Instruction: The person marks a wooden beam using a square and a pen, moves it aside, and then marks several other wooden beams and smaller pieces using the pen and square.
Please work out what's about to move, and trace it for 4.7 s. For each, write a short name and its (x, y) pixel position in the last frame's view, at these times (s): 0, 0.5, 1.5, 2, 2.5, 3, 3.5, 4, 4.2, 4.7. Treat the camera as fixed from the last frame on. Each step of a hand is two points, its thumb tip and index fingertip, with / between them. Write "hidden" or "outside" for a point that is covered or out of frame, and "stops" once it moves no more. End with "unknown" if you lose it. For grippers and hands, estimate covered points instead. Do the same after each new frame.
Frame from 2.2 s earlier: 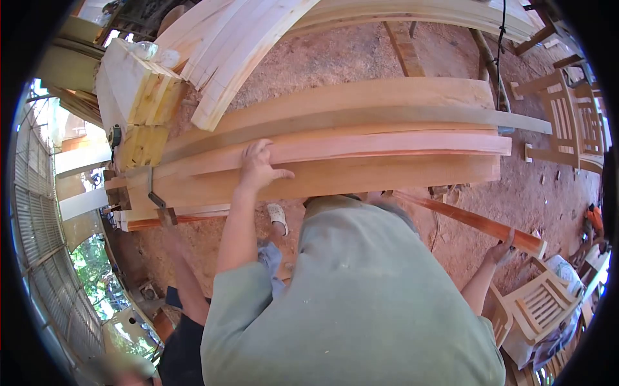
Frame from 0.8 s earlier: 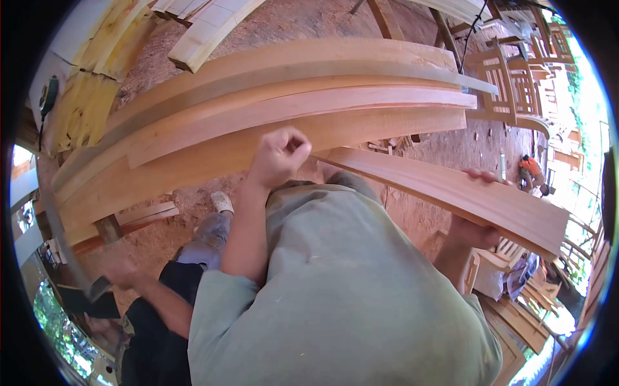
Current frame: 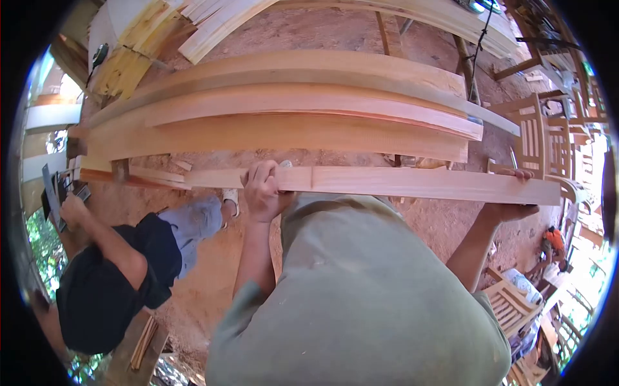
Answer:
pale wooden beam with red streaks: (358, 180) (341, 163) (339, 134) (360, 135) (305, 130) (294, 132) (316, 134) (321, 143) (322, 141) (333, 138)
pink wooden beam: (314, 101) (314, 101) (314, 101) (314, 101) (314, 101) (299, 117) (322, 120) (323, 133) (323, 131) (336, 127)
pen with black cap: hidden hidden hidden (490, 165) (487, 153) (484, 140) (487, 139) (490, 147) (488, 144) (484, 143)
left hand: (288, 184)/(282, 175) (285, 165)/(287, 148) (201, 128)/(195, 134) (175, 125)/(164, 138) (154, 136)/(151, 138) (151, 113)/(148, 126) (157, 113)/(150, 129) (160, 123)/(156, 140) (158, 124)/(153, 141) (155, 124)/(150, 141)
right hand: (537, 215)/(533, 178) (501, 185)/(491, 171) (475, 151)/(472, 153) (489, 158)/(495, 160) (479, 139)/(480, 141) (477, 129)/(487, 136) (476, 128)/(480, 140) (481, 136)/(491, 149) (478, 134)/(486, 144) (475, 129)/(487, 142)

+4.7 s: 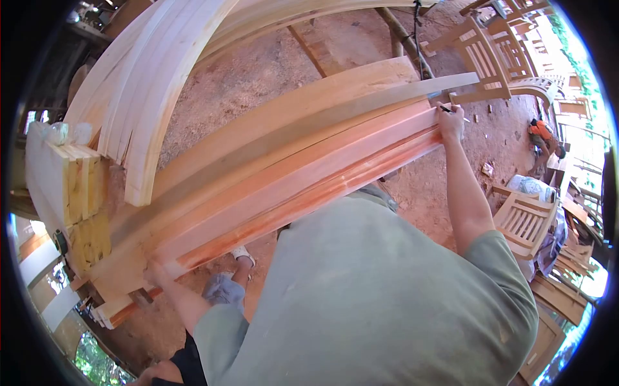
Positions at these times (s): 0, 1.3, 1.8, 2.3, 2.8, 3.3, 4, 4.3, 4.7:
pale wooden beam with red streaks: (314, 194) (299, 200) (279, 215) (307, 196) (353, 199) (375, 223) (536, 313) (538, 315) (525, 308)
pink wooden beam: (308, 173) (290, 179) (269, 196) (321, 166) stops
pen with black cap: (451, 112) (438, 115) (451, 104) (460, 118) (487, 132) (512, 126) (554, 257) (556, 260) (536, 259)
left hand: (147, 252)/(151, 266) (154, 259)/(157, 263) (149, 265)/(154, 264) (165, 253)/(171, 255) (305, 230)/(299, 202) (312, 252)/(286, 218) unknown
right hand: (437, 104)/(452, 108) (434, 106)/(445, 102) (441, 96)/(455, 99) (449, 111)/(445, 113) (474, 125)/(462, 131) (504, 123)/(486, 138) (552, 285)/(532, 280) (554, 287)/(534, 282) (532, 291)/(522, 288)

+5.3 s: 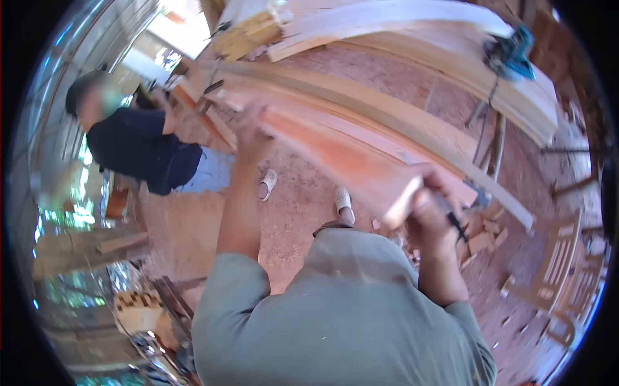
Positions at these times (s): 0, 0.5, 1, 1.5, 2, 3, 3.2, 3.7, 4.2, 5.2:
pale wooden beam with red streaks: (314, 150) (398, 163) (280, 143) (317, 197) (332, 180) (311, 166) (314, 159) (349, 159) stops
pink wooden beam: (348, 128) (348, 128) (348, 128) (348, 128) (348, 128) (348, 128) (320, 87) (355, 119) (315, 157) (359, 127)
pen with black cap: (450, 214) (523, 252) (512, 246) (503, 242) (495, 238) (489, 227) (488, 220) (516, 208) (482, 185) (486, 211)
left hand: (273, 119)/(270, 107) (380, 169)/(380, 154) (297, 144)/(293, 135) (237, 144)/(256, 138) (257, 118)/(268, 125) (256, 118)/(256, 128) (261, 113)/(262, 128) (297, 101)/(305, 108) (251, 95)/(260, 88) (320, 100)/(305, 108)
right hand: (419, 192)/(404, 174) (523, 230)/(516, 228) (459, 255)/(458, 256) (478, 265)/(465, 262) (491, 229)/(482, 241) (490, 214)/(479, 217) (488, 205)/(481, 206) (510, 187)/(501, 187) (435, 224)/(454, 168) (481, 195)/(477, 192)

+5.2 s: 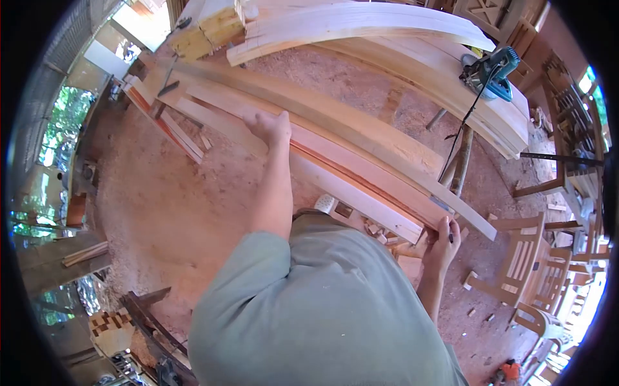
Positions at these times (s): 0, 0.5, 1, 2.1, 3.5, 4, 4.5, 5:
pale wooden beam with red streaks: (314, 174) (314, 174) (314, 174) (284, 167) (281, 170) (274, 158) (269, 165) (283, 193)
pink wooden beam: (324, 152) (322, 150) (311, 145) (303, 164) (291, 156) (273, 133) (278, 145) (262, 126)
pen with black cap: (451, 233) (436, 215) (429, 222) (439, 224) hidden (445, 217) (442, 224) (442, 222)
left hand: (281, 113)/(264, 120) (319, 133)/(311, 135) (307, 130)/(297, 127) (185, 89)/(180, 101) (197, 102)/(194, 100) (198, 87)/(188, 96) (197, 87)/(186, 97) (229, 94)/(221, 97)
right hand: (446, 219)/(442, 214) (438, 204)/(438, 205) (424, 208)/(442, 210) (438, 207)/(444, 223) (441, 221)/(447, 224) (439, 204)/(448, 227) (436, 207)/(443, 231) (435, 207)/(440, 228)

